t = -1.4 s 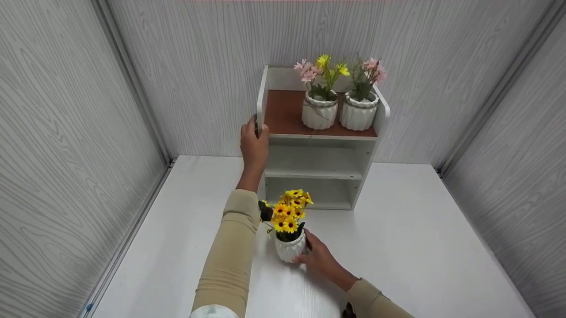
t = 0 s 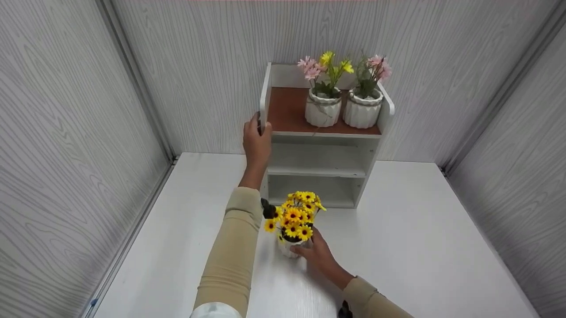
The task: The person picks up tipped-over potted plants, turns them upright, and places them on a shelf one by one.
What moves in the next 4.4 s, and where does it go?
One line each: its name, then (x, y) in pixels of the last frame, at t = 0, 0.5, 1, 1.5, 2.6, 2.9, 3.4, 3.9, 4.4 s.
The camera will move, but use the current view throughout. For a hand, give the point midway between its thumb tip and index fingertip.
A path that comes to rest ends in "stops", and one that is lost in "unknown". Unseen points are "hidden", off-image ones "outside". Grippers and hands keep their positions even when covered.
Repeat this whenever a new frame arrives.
white pot of yellow sunflowers: (293, 237) (293, 237) (299, 236) (309, 224) (302, 160) (298, 144) (291, 124) (290, 112) (289, 111)
left hand: (260, 114) (260, 114) (260, 113) (265, 123) (265, 124) (263, 126) (264, 125) (266, 119) (265, 116)
right hand: (292, 229) (290, 229) (296, 228) (305, 215) (300, 152) (296, 135) (286, 115) (287, 104) (288, 103)

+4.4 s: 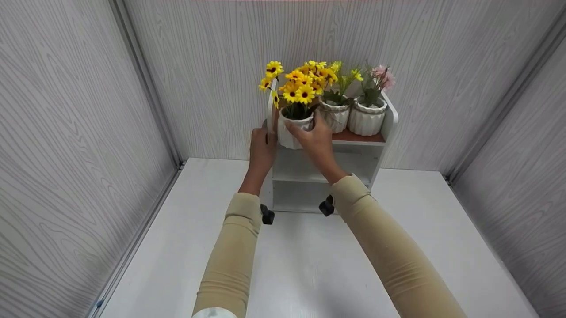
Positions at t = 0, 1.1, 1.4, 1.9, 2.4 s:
white pot of yellow sunflowers: (296, 117) (297, 108) (294, 105) stops
right hand: (295, 109) (296, 101) (296, 98) (296, 100) (305, 120)

